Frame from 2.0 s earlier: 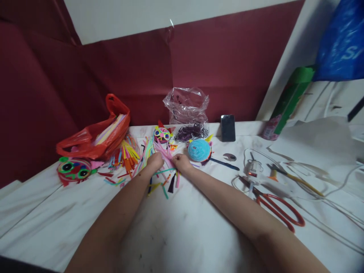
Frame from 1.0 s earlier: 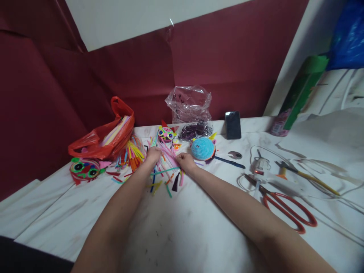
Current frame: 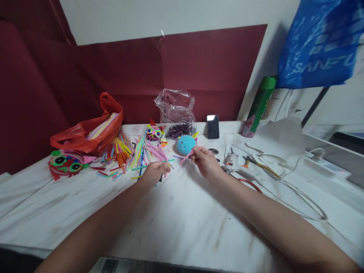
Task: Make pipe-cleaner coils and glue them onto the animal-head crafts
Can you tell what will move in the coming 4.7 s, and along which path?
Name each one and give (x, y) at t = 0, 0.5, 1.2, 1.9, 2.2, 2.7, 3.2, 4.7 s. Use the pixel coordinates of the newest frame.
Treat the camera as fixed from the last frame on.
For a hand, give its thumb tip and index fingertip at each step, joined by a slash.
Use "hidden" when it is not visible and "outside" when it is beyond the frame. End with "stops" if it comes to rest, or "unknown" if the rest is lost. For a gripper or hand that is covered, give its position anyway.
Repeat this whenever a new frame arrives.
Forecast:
pink pipe cleaner: (187, 156) (177, 171) (172, 173) (174, 178) (176, 175) (175, 174) (176, 178) (175, 180)
left hand: (171, 165)/(171, 170) (177, 174)/(178, 178) (167, 170)/(166, 170) (176, 177)/(176, 184) (177, 178)/(176, 184) (174, 177)/(172, 185) (177, 181)/(173, 189) (177, 182)/(174, 187)
right hand: (193, 147)/(194, 152) (178, 167)/(179, 169) (177, 178)/(178, 180) (176, 174)/(175, 173) (176, 173)/(177, 177) (176, 173)/(176, 173) (177, 180)/(177, 183) (177, 180)/(175, 184)

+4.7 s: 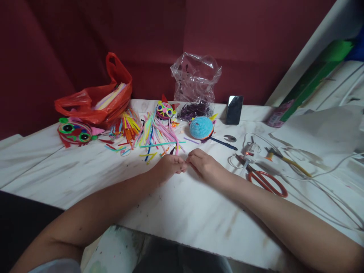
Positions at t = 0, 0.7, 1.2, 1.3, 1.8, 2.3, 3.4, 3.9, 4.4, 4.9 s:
left hand: (189, 165)/(184, 169) (186, 162)/(185, 165) (185, 165)/(184, 169) (184, 165)/(183, 168) (185, 161)/(185, 165) (182, 161)/(182, 164) (186, 161)/(186, 162) (184, 162)/(184, 166) stops
right hand: (189, 163)/(187, 167) (188, 159)/(188, 163) (191, 163)/(189, 167) (189, 163)/(188, 167) (188, 158)/(188, 162) (187, 160)/(186, 161) (189, 156)/(190, 159) (190, 162)/(188, 165) (189, 156)/(189, 159) (191, 162)/(189, 167)

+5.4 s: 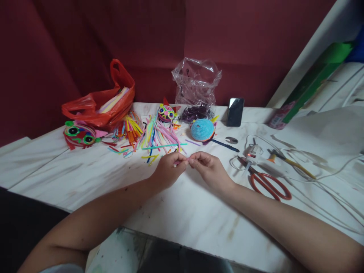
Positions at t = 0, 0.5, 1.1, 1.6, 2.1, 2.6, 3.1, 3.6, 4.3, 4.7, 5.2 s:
right hand: (189, 159)/(189, 162) (192, 160)/(191, 165) (188, 162)/(187, 158) (190, 159)/(191, 163) (188, 160)/(188, 161) (192, 161)/(192, 164) (194, 165)/(191, 168) (188, 161)/(189, 162) (192, 162)/(192, 166) (188, 160)/(188, 163) (190, 163)/(190, 167)

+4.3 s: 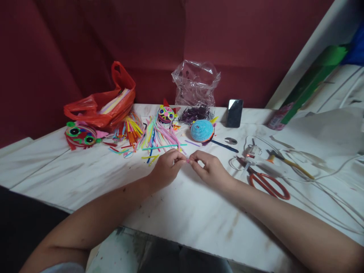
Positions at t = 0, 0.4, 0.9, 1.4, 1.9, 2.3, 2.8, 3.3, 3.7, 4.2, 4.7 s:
right hand: (191, 161)/(191, 165) (187, 160)/(188, 163) (189, 163)/(189, 167) (190, 157)/(190, 161) (188, 160)/(189, 167) (187, 161)/(188, 167) (187, 159)/(185, 163) (187, 158)/(188, 165) (190, 156)/(190, 162) (187, 157)/(187, 162) (190, 153)/(192, 158)

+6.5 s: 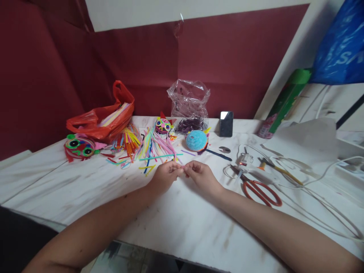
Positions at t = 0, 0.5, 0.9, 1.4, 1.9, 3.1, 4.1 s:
pink pipe cleaner: (183, 168) (192, 166) (192, 166) (192, 166) (192, 166) (192, 166) hidden
blue coiled animal-head craft: (197, 141) (197, 141) (197, 141) (198, 139) (182, 152) (175, 162) (177, 162)
white hot glue gun: (244, 159) (244, 159) (244, 159) (244, 159) (244, 159) (240, 154) (212, 183)
left hand: (182, 170)/(180, 170) (175, 162)/(174, 158) (185, 151)/(182, 137) (198, 149)/(194, 128) (184, 161)/(180, 140) (180, 174)/(171, 149) (182, 175)/(175, 152)
right hand: (183, 167)/(185, 172) (206, 155)/(206, 157) (210, 149)/(209, 148) (204, 149)/(202, 143) (192, 156)/(190, 154) (241, 166)/(238, 165) (206, 193)/(205, 195)

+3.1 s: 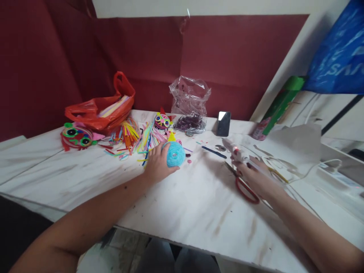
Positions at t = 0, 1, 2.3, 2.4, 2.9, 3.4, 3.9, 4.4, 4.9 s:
white hot glue gun: (234, 152) (207, 176) stops
right hand: (235, 162)/(232, 161) (202, 184)/(201, 187) stops

